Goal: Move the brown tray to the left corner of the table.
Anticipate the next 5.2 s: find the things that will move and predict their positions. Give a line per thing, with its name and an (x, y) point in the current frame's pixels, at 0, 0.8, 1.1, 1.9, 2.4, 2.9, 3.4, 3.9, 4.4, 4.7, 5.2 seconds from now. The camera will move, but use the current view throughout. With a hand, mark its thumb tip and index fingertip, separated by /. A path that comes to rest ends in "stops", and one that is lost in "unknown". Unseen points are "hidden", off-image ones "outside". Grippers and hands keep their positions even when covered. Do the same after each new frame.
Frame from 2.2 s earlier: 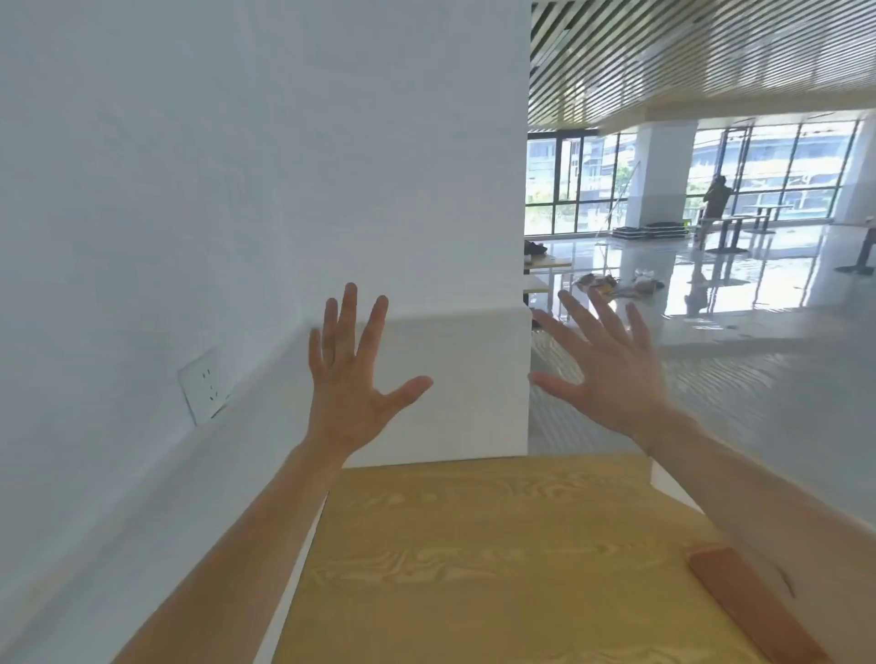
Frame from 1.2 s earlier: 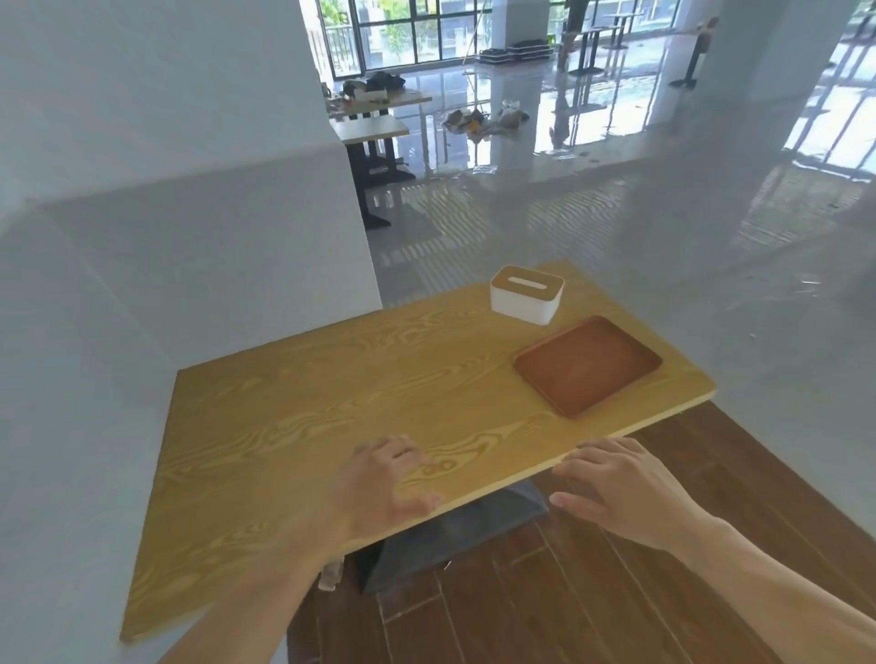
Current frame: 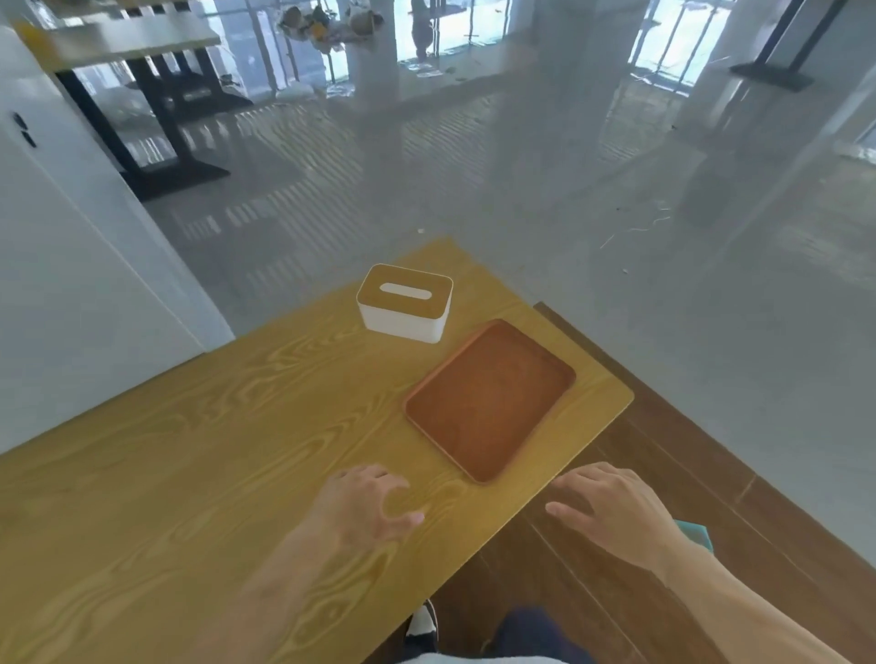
brown wooden tray: (490, 400) (490, 400) (493, 396) (472, 389) (403, 433) (295, 560) outside (140, 594) (176, 496) (179, 484) (183, 475)
left hand: (423, 512)/(407, 482) (450, 436)/(412, 439) (438, 436)/(411, 439) (394, 456)/(379, 445) (331, 544)/(306, 538) outside outside outside (43, 592)/(22, 583) (53, 558)/(40, 546) (73, 528)/(64, 515)
right hand: (552, 501)/(551, 481) (544, 413)/(554, 423) (546, 403)/(556, 417) (534, 404)/(527, 390) (477, 427)/(467, 409) (385, 542)/(375, 506) outside/(279, 621) (234, 582)/(251, 544) (250, 509)/(264, 496) (238, 504)/(257, 499) (240, 497)/(256, 500)

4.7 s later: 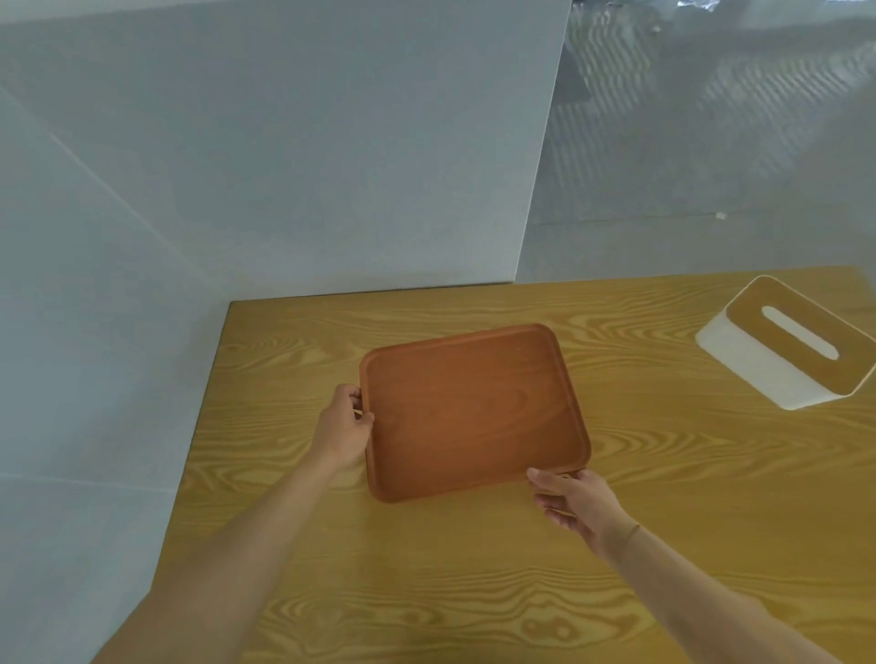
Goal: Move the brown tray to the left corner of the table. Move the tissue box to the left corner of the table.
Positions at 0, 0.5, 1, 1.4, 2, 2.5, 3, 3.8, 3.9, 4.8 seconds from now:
brown wooden tray: (474, 412) (466, 395) (466, 392) (466, 390) (461, 374) (453, 340) stops
left hand: (367, 411)/(360, 394) (374, 386)/(370, 370) (379, 387)/(369, 372) (401, 457)/(368, 406) (404, 441)/(367, 387) (398, 406)/(363, 352) (394, 399)/(361, 346) (381, 381)/(363, 350) (383, 383)/(372, 358) outside/(703, 593)
right hand: (525, 471)/(532, 470) (511, 452)/(517, 460) (522, 443)/(535, 483) (535, 462)/(572, 413) (525, 431)/(558, 386) (514, 391)/(544, 351) (510, 385)/(540, 348) (508, 392)/(533, 362) (511, 403)/(527, 382) outside

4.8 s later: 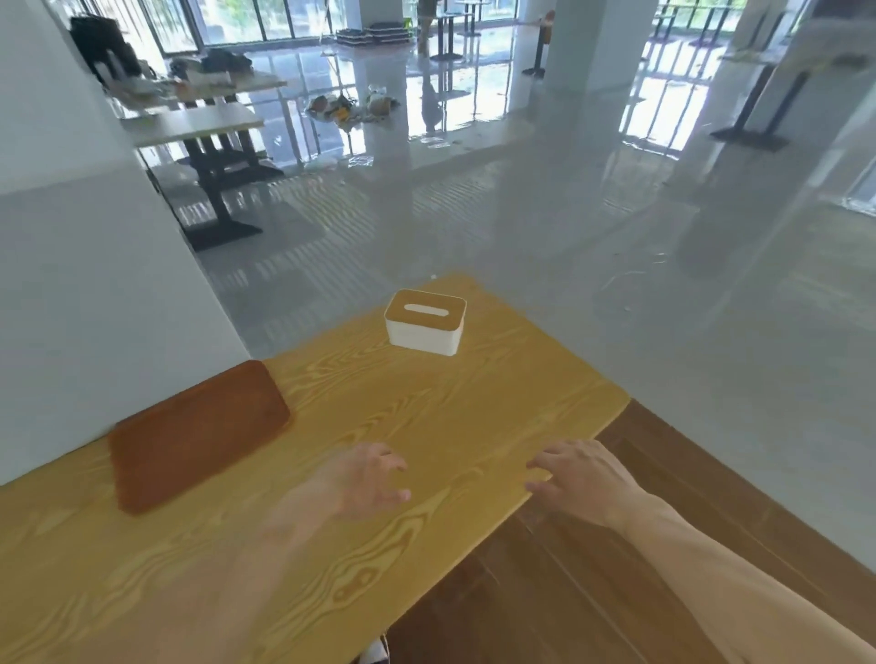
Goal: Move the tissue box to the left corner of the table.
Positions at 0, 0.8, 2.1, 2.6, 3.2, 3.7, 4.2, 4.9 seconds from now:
white tissue box with wooden lid: (426, 320) (426, 320) (429, 324) (439, 337) (445, 407) (381, 543) outside outside
left hand: (413, 492)/(405, 465) (414, 410)/(409, 394) (406, 338)/(426, 292) (429, 366)/(421, 309) (460, 455)/(410, 384) (413, 606)/(325, 536) outside outside
right hand: (526, 479)/(527, 464) (490, 401)/(489, 388) (447, 341)/(436, 297) (472, 355)/(436, 308) (497, 414)/(433, 373) (448, 527)/(356, 507) outside outside

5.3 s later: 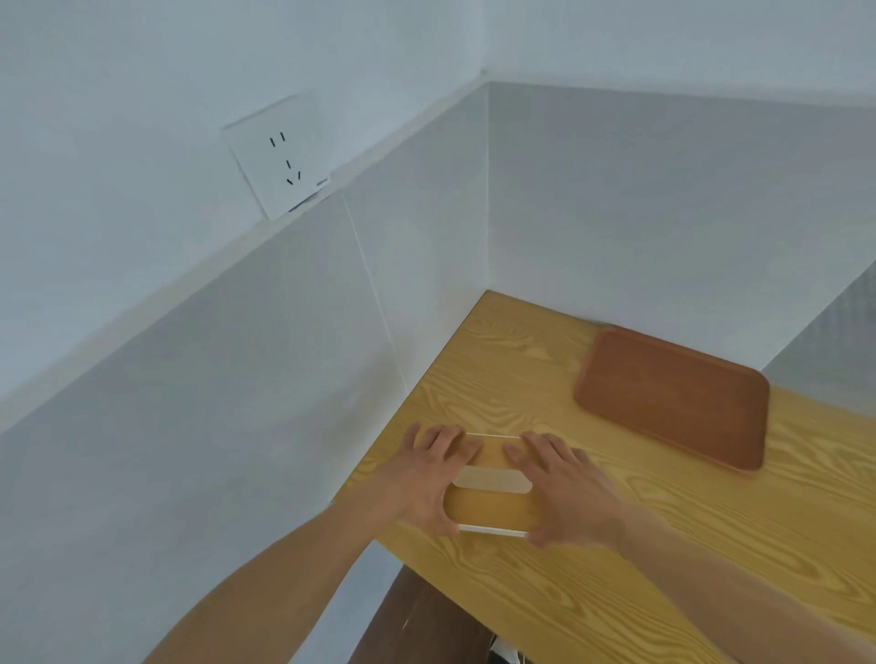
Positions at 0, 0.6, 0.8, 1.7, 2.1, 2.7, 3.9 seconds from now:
white tissue box with wooden lid: (491, 483) (478, 421) (471, 404) (468, 393) (467, 394) (482, 349) (506, 291)
left hand: (457, 533)/(476, 439) (443, 447)/(477, 381) (436, 430)/(473, 366) (435, 436)/(451, 387) (437, 455)/(446, 405) (460, 390)/(469, 357) (484, 328)/(496, 300)
right hand: (527, 534)/(509, 440) (496, 471)/(502, 393) (486, 450)/(496, 378) (472, 460)/(491, 409) (472, 476)/(486, 423) (499, 413)/(497, 363) (525, 341)/(517, 305)

